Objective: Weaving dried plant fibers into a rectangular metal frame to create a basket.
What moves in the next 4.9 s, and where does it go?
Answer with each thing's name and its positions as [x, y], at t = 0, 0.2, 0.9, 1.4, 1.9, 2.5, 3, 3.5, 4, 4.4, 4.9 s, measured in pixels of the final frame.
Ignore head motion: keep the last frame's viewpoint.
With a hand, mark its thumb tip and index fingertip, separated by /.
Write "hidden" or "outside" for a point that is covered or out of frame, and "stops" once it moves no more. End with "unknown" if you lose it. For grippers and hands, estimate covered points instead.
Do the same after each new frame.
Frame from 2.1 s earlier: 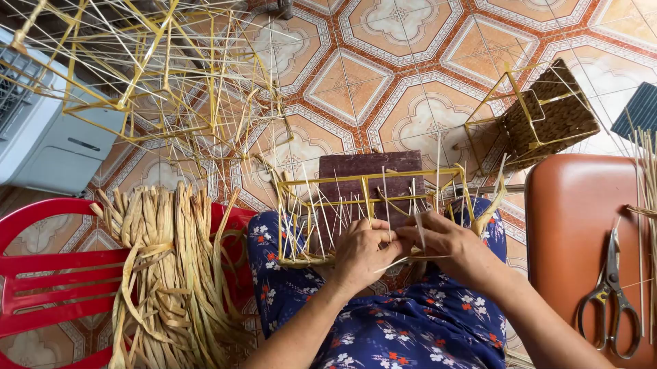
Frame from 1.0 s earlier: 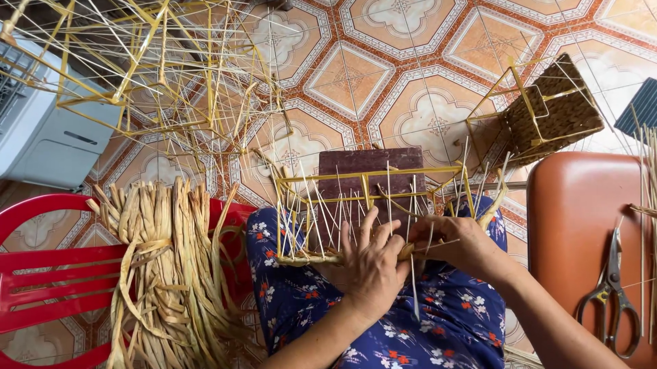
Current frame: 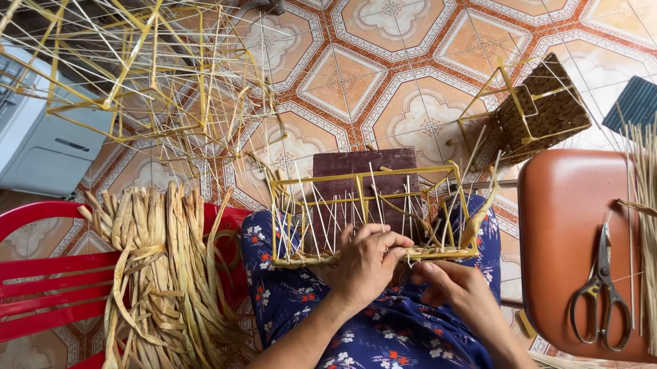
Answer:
yellow rectangular wire basket frame: [370, 213] [370, 215] [368, 212] [366, 220] [364, 221] [374, 221] [365, 216] [356, 209] [358, 209] [386, 227] [386, 227]
long twisted tan fiber strand: [639, 207] [639, 207] [639, 207] [639, 207] [639, 207] [639, 207] [639, 207] outside [638, 267] stops
left hand: [407, 250]/[409, 247] [408, 259]/[417, 244] [408, 258]/[407, 252] [407, 253]/[401, 255] [407, 253]/[404, 252] [417, 252]/[411, 251] [403, 248]/[396, 236] [390, 249]/[385, 230] [380, 262]/[379, 230] [388, 241]/[388, 210] [575, 181]/[585, 159]
right hand: [429, 269]/[422, 269] [425, 262]/[416, 277] [423, 258]/[411, 262] [419, 264]/[415, 255] [426, 261]/[424, 250] [587, 268]/[585, 255] outside outside outside outside [648, 281]/outside

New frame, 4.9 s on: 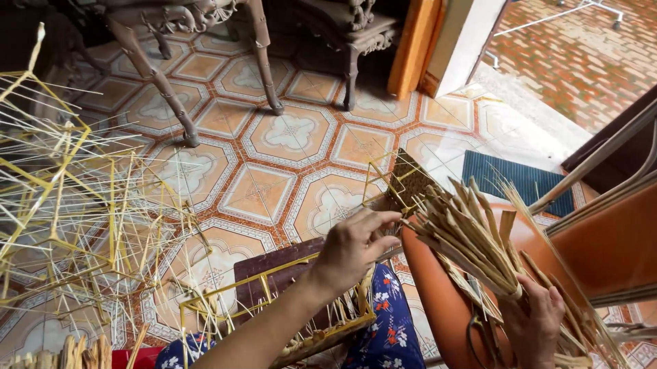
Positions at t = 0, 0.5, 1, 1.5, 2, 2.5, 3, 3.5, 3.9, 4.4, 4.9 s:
tied bundle of flat brown fibers: [498, 272] [482, 266] [483, 269] [484, 268] [485, 260] [499, 271] [493, 275] stops
long pale flat fiber strip: hidden hidden hidden hidden [413, 242] [348, 181] [405, 282] [414, 329] [419, 359] [410, 348] [397, 345]
left hand: [397, 238]/[399, 220] [380, 225]/[377, 224] [388, 232]/[388, 220] [380, 235]/[377, 229] [362, 219]/[363, 219] [246, 195]/[249, 193] outside [307, 361]/[305, 345] [314, 337]/[299, 314] [305, 341]/[306, 334] [309, 340]/[303, 333]
right hand: [502, 296]/[523, 278] [486, 288]/[500, 264] [488, 290]/[499, 264] [488, 289]/[498, 261] [488, 282]/[500, 257] [502, 278]/[509, 262] [468, 235]/[453, 228] unknown

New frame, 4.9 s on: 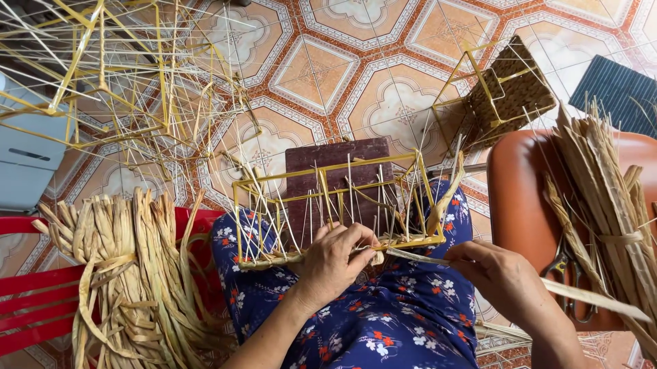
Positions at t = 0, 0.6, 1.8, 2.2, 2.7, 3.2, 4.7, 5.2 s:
large metal scissors: [564, 261] [564, 261] [590, 304] [513, 269] [475, 244] [562, 245] [592, 256] [587, 261]
long pale flat fiber strip: [518, 279] [634, 193] [633, 214] [633, 214] [633, 214] [633, 214] hidden hidden
short golden fiber strand: [449, 192] [449, 192] [443, 140] [484, 130] [534, 178] [424, 153] [432, 235] [415, 286]
left hand: [376, 252]/[370, 244] [426, 295]/[428, 282] [411, 199]/[404, 200] [417, 199]/[415, 198] [427, 205]/[426, 203] [420, 201]/[432, 211] [368, 275]/[379, 278] [389, 295]/[389, 291]
right hand: [453, 266]/[453, 259] [621, 191]/[623, 190] [598, 342]/[607, 304] [536, 316]/[535, 258] [490, 277]/[494, 242] [552, 270]/[566, 243] [578, 275]/[618, 255] [424, 291]/[420, 276]

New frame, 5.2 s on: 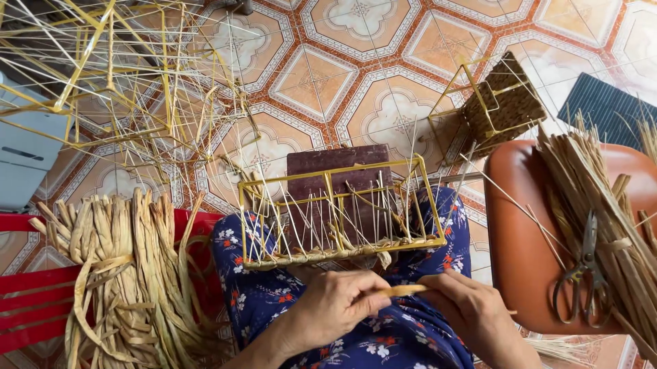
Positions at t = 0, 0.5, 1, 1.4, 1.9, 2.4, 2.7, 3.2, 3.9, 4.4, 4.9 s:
short golden fiber strand: [416, 290] [408, 312] [401, 332] [407, 302] [448, 261] [430, 257] [434, 255] [439, 254] [393, 249] [393, 260] [456, 280]
left hand: [391, 299]/[390, 296] [397, 358]/[377, 349] [352, 349]/[347, 346] [378, 314]/[368, 309] [375, 259]/[369, 233] [372, 256]/[373, 249] [381, 260]/[378, 250] [377, 252]/[375, 250] [379, 253]/[376, 251] [383, 248]/[374, 248] [365, 262]/[352, 244]
right hand: [424, 296]/[421, 281] [445, 354]/[438, 346] [464, 350]/[451, 339] [421, 313]/[414, 276] [417, 263]/[412, 248] [402, 258]/[399, 248] [395, 257]/[393, 249] [397, 263]/[393, 249] [407, 262]/[407, 243] [405, 273]/[405, 260] [483, 300]/[482, 281]

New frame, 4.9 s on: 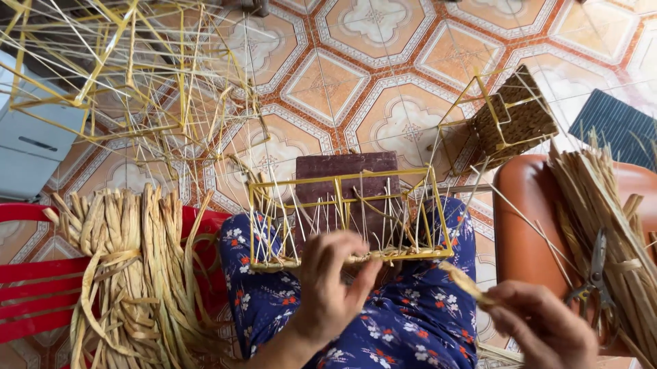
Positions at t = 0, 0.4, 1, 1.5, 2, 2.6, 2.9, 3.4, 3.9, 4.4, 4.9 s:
long pale flat fiber strip: hidden hidden hidden hidden hidden hidden hidden hidden hidden [509, 276] [509, 262]
short golden fiber strand: [472, 289] [409, 287] [405, 282] [405, 271] [589, 296] [576, 298] stops
left hand: [382, 265]/[369, 246] [410, 295]/[407, 290] [401, 287]/[383, 274] [403, 282]/[397, 273] [399, 279]/[401, 274] [390, 279]/[392, 273] [382, 274]/[384, 269] [375, 269]/[375, 264] [388, 260]/[387, 239] [381, 250]/[385, 247] [394, 255]/[391, 249]
right hand: [497, 312]/[497, 292] [425, 312]/[432, 290] [413, 291]/[411, 282] [411, 287]/[415, 278] [585, 262]/[589, 259] [619, 224]/[636, 221] [625, 217]/[632, 220] unknown

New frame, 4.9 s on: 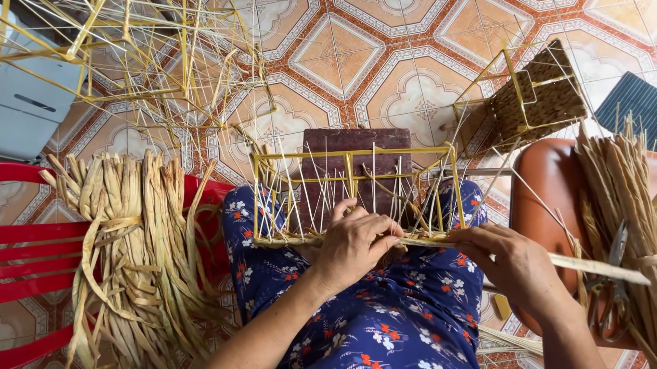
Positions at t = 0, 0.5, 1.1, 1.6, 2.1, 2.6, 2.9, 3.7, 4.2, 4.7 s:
long pale flat fiber strip: [524, 255] [527, 255] [485, 291] [473, 229] [433, 149] [414, 92] [448, 109] [400, 174] [397, 177] [394, 180]
right hand: [457, 252]/[451, 238] [405, 250]/[407, 239] [436, 283]/[437, 265] [455, 210]/[440, 209] [433, 168]/[420, 162] [422, 46]/[411, 32] [454, 77]/[441, 87] [403, 151]/[401, 160] [400, 181]/[395, 186] [396, 186]/[394, 191]

